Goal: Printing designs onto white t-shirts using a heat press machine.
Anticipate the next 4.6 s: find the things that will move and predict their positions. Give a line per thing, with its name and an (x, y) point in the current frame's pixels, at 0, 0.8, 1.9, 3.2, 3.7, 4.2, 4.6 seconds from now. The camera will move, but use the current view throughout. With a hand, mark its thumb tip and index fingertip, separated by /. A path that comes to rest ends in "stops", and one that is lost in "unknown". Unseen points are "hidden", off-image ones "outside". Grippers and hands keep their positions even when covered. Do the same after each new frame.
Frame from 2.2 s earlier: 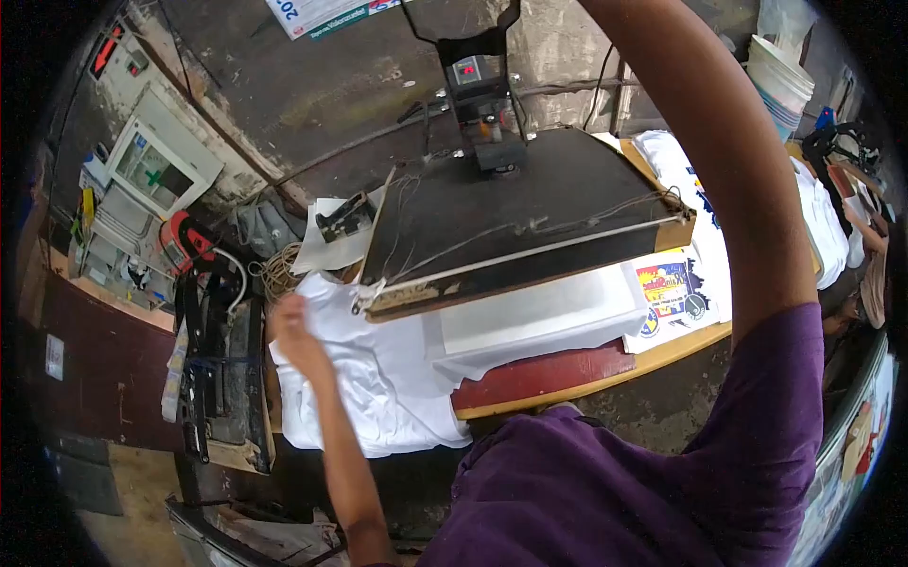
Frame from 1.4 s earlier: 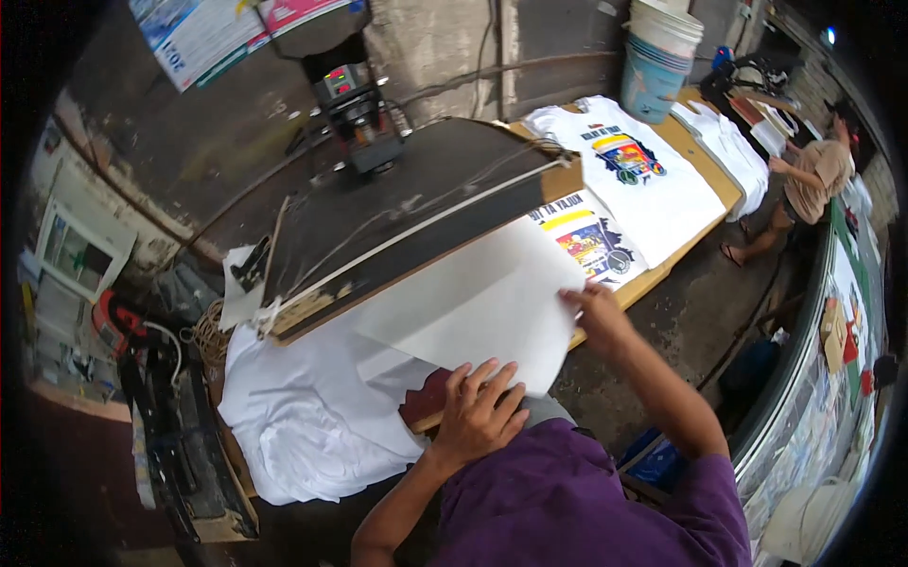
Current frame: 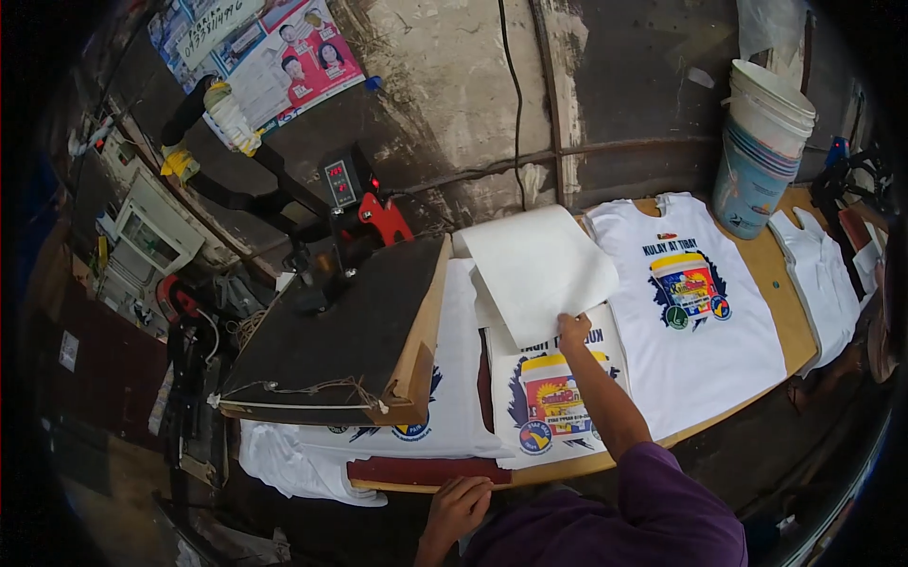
white sleeveless shirt with colorful print: (440, 397) (440, 397) (501, 381) (708, 281) (683, 320) (669, 244) (680, 233)
left hand: (487, 494)/(489, 486) (336, 480)/(336, 471) (330, 446)/(325, 430) (640, 321)/(616, 283) (623, 393)/(622, 378) (591, 261)/(581, 240) (606, 285)/(592, 262)
right hand: (558, 315)/(562, 307) (521, 338)/(519, 346) (658, 342)/(651, 332) (807, 265)/(802, 237) (757, 337)/(753, 328) (768, 217)/(761, 217) (791, 223)/(786, 223)

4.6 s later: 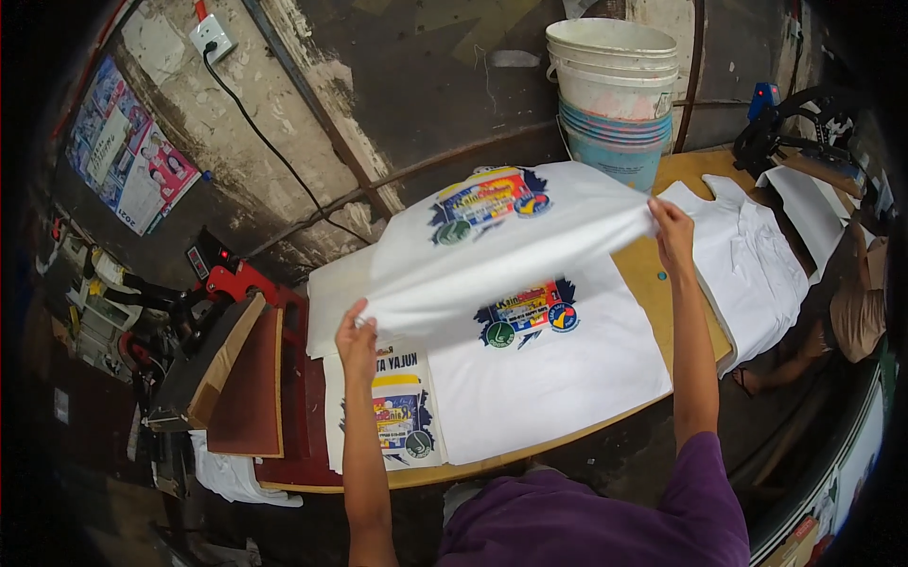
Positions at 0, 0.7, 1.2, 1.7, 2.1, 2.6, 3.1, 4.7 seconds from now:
white sleeveless shirt with colorful print: (504, 241) (534, 325) (536, 335) (528, 341) (521, 342) (507, 347) stops
left hand: (376, 321)/(365, 300) (437, 406)/(433, 390) (433, 447)/(428, 417) (440, 459)/(435, 430) (401, 521)/(390, 497) (359, 547)/(353, 531) (282, 490)/(281, 483) (210, 486)/(214, 487)
right hand: (648, 205)/(646, 204) (648, 325)/(648, 318) (664, 374)/(660, 345) (643, 376)/(647, 349) (464, 456)/(465, 423) (482, 458)/(487, 420) (505, 457)/(513, 419) (210, 488)/(211, 484)

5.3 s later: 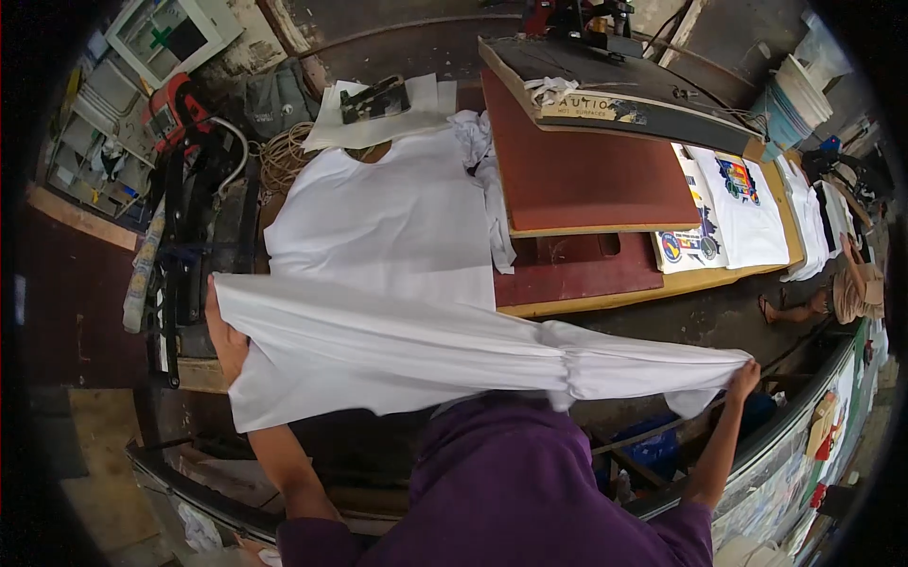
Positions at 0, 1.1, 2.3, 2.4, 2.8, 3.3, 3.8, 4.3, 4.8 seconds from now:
plain white sleeveless shirt: (468, 357) (569, 317) (624, 322) (637, 319) (628, 307) (645, 308) (621, 308) (587, 244) (598, 266)
left hand: (225, 299)/(228, 279) (624, 317)/(622, 301) (649, 316)/(653, 315) (638, 322)/(640, 319) (596, 311)/(607, 294) (595, 306)/(600, 290) (498, 321)/(489, 300) (465, 262)/(457, 257) (484, 296)/(457, 253)
right hand: (751, 357)/(743, 364) (660, 347)/(660, 304) (716, 335)/(718, 319) (727, 327)/(730, 310) (743, 308)/(746, 296) (758, 312)/(758, 295) (753, 304)/(750, 290) (706, 209)/(697, 214) (732, 243)/(727, 230)

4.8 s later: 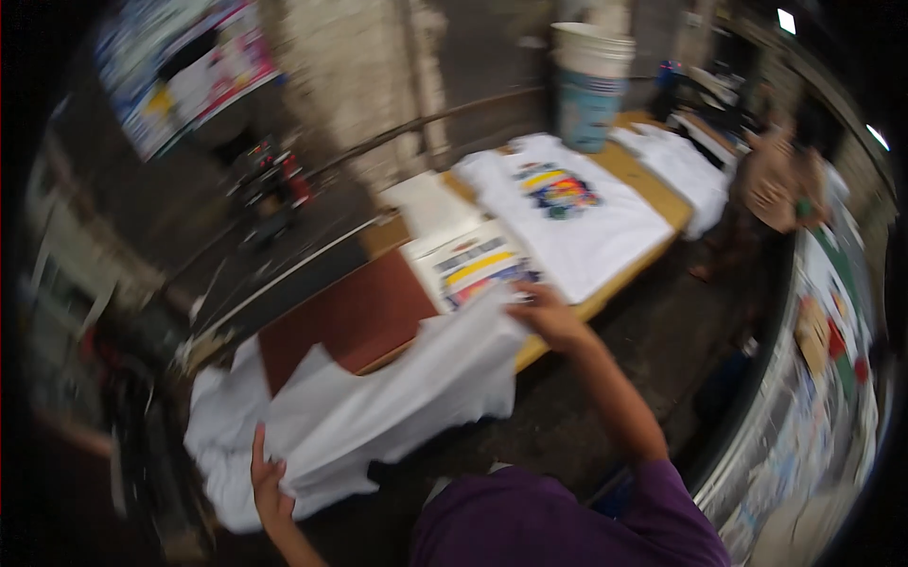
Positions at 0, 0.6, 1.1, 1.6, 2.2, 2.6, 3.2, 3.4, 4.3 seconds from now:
plain white sleeveless shirt: (397, 397) (397, 409) (380, 408) (374, 368) (366, 358) (369, 362) (365, 356) (350, 359) (363, 364)
left hand: (279, 466)/(261, 439) (271, 468)/(248, 439) (283, 475)/(245, 442) (215, 337)/(210, 327) (229, 321)/(225, 315) (240, 333)/(236, 327) (267, 371)/(265, 364) (254, 406)/(243, 390) (262, 382)/(253, 359)
right hand: (502, 308)/(497, 294) (523, 291)/(514, 267) (520, 321)/(496, 272) (440, 190)/(435, 179) (448, 181)/(449, 176) (452, 180)/(454, 178) (432, 251)/(425, 254) (460, 282)/(452, 264) (467, 264)/(460, 249)

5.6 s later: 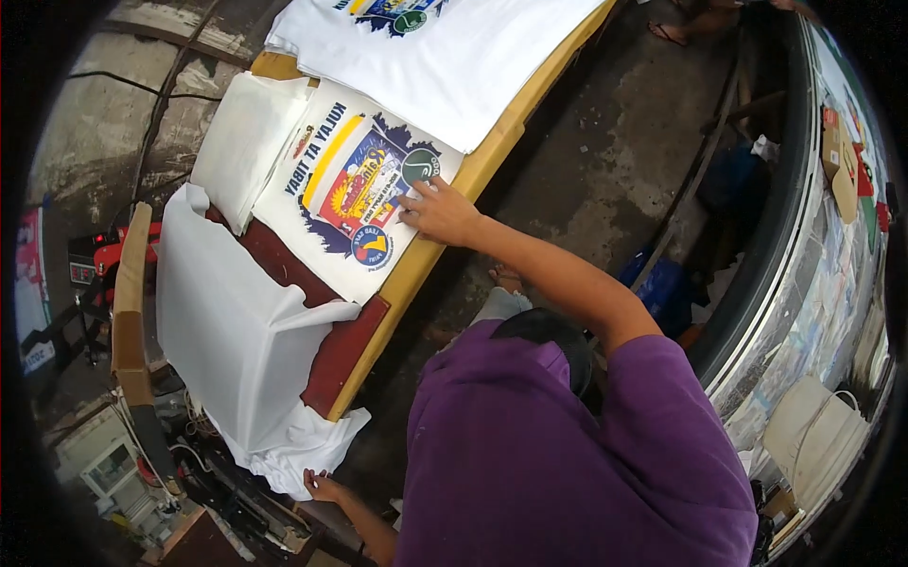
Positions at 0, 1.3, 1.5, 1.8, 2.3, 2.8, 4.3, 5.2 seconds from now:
transfer paper sheet with mirrored design: (357, 191) (358, 178) (353, 168) (404, 269) (429, 423) (233, 466) (216, 373) (211, 377)
left hand: (313, 475)/(303, 468) (387, 380)/(391, 369) (402, 335)/(396, 311) (367, 371)/(367, 335) (401, 477)/(348, 429) (228, 486)/(213, 471) (233, 394)/(212, 381) (274, 411)/(241, 399)
right hand: (418, 226)/(407, 215) (425, 176)/(423, 169) (442, 190)/(444, 171) (450, 321)/(458, 286) (562, 382)/(606, 306) (249, 382)/(222, 348) (244, 351)/(217, 331) (287, 361)/(250, 347)

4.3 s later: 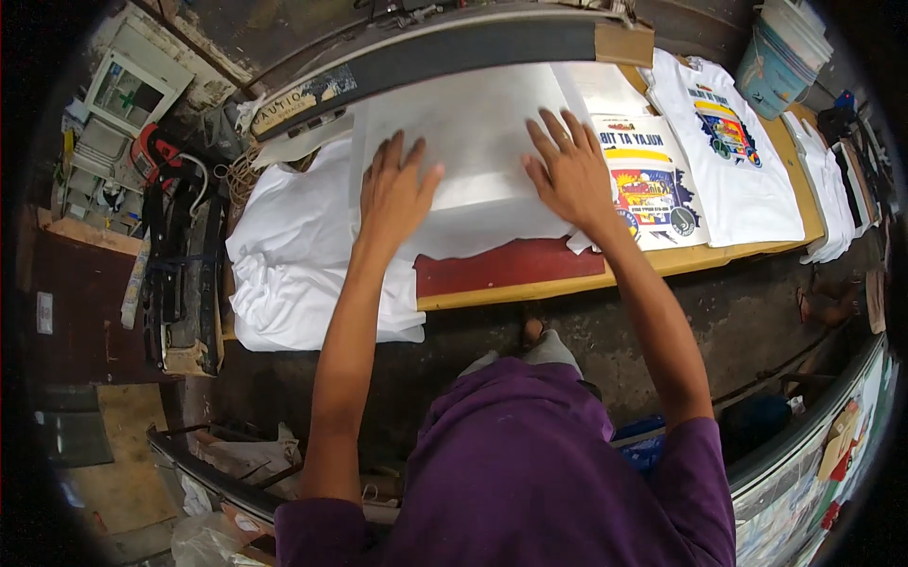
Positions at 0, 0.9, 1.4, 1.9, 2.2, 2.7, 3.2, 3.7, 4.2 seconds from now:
black heat press lid with handle: (440, 57) (440, 57) (440, 57) (440, 57) (446, 61) (451, 91) (447, 104) (458, 104) (477, 108)
left hand: (441, 173)/(425, 143) (448, 233)/(434, 188) unknown
right hand: (526, 167)/(530, 129) (541, 217)/(546, 172) (551, 215)/(559, 172) (647, 33)/outside unknown

